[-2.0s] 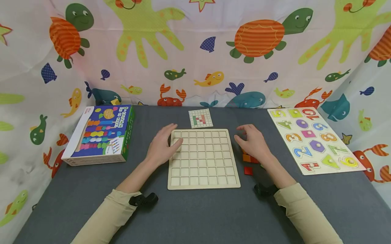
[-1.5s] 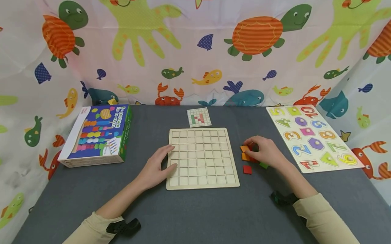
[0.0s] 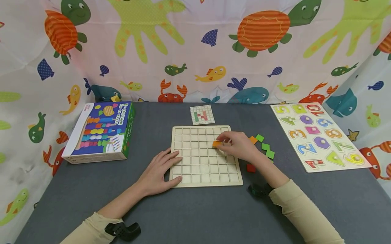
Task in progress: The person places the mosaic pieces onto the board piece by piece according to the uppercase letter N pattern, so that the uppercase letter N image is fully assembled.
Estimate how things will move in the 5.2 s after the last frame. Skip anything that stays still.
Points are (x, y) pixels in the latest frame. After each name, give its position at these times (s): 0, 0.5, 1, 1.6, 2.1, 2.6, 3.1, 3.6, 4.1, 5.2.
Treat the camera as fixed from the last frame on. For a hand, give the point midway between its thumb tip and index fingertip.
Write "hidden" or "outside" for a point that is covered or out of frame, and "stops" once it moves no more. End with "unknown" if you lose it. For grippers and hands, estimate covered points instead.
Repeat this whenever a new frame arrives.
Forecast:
orange square tile: hidden hidden hidden (249, 155) (247, 153) (238, 152) (214, 152) stops
orange square tile: (253, 140) (253, 140) (253, 140) (253, 140) (253, 140) (253, 140) (253, 140) (253, 140) hidden (239, 143)
right hand: (218, 144) (214, 145) (219, 143) (248, 152) (247, 153) (237, 152) (215, 153) (216, 151) (248, 141) (238, 143)

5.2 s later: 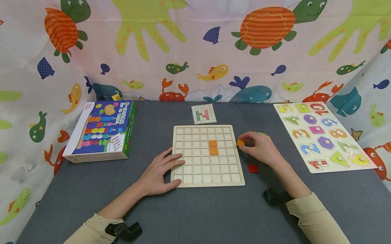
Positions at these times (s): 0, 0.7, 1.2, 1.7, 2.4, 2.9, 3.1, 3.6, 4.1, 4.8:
orange square tile: (241, 143) (215, 159) stops
red square tile: (255, 148) (255, 148) (255, 148) (253, 148) (251, 147) (229, 156) (221, 164) (216, 168) stops
right hand: (240, 143) (215, 160) (216, 158) (250, 148) (250, 147) (230, 157) (221, 166) (217, 169) (220, 166) (254, 168)

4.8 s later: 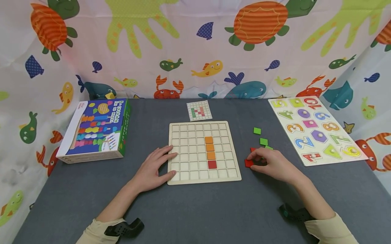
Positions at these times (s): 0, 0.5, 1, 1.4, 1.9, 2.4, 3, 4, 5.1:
red square tile: (249, 163) (235, 158) (204, 157) stops
red square tile: (253, 150) (253, 150) (253, 150) (253, 150) (253, 150) (253, 151) (244, 148) (195, 149) (194, 150)
right hand: (250, 163) (236, 158) (208, 159) (204, 158) (219, 151) (252, 151) (243, 149) (196, 150) (212, 140)

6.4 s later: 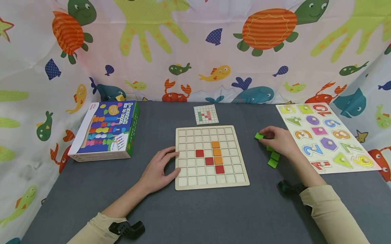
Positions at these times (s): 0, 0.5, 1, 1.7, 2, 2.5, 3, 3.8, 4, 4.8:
green square tile: (259, 137) (225, 138) (198, 143) (191, 145) stops
green square tile: (270, 148) (270, 148) (270, 148) (270, 148) (270, 148) (270, 148) (270, 147) (250, 145) (239, 145) (200, 152)
left hand: (182, 161) (182, 162) (182, 161) (183, 161) (184, 165) (187, 170) unknown
right hand: (260, 136) (226, 138) (199, 144) (194, 145) (203, 143) (238, 144) (266, 145) (248, 144) (238, 144) (200, 153)

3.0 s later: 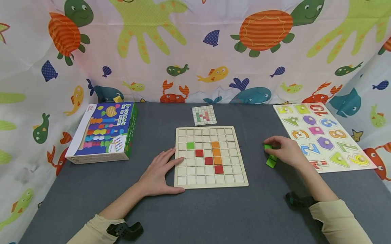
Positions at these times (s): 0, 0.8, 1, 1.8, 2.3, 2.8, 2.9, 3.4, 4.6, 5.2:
green square tile: (268, 147) (248, 145) (238, 145) (198, 152) (191, 153) stops
green square tile: (273, 157) (273, 157) (273, 157) (273, 157) (273, 157) (273, 157) (273, 157) (273, 157) (273, 155) (243, 148)
right hand: (264, 145) (247, 145) (236, 145) (199, 153) (192, 154) (192, 154) (192, 154) (216, 151) (274, 155) (244, 148)

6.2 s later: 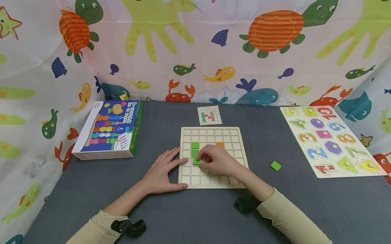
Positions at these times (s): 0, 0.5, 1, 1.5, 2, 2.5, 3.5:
green square tile: (276, 166) (276, 166) (276, 166) (275, 166) (275, 166) (267, 162) (203, 169)
right hand: (201, 162) (199, 162) (225, 158) (259, 163) (272, 166) (265, 161) (204, 170)

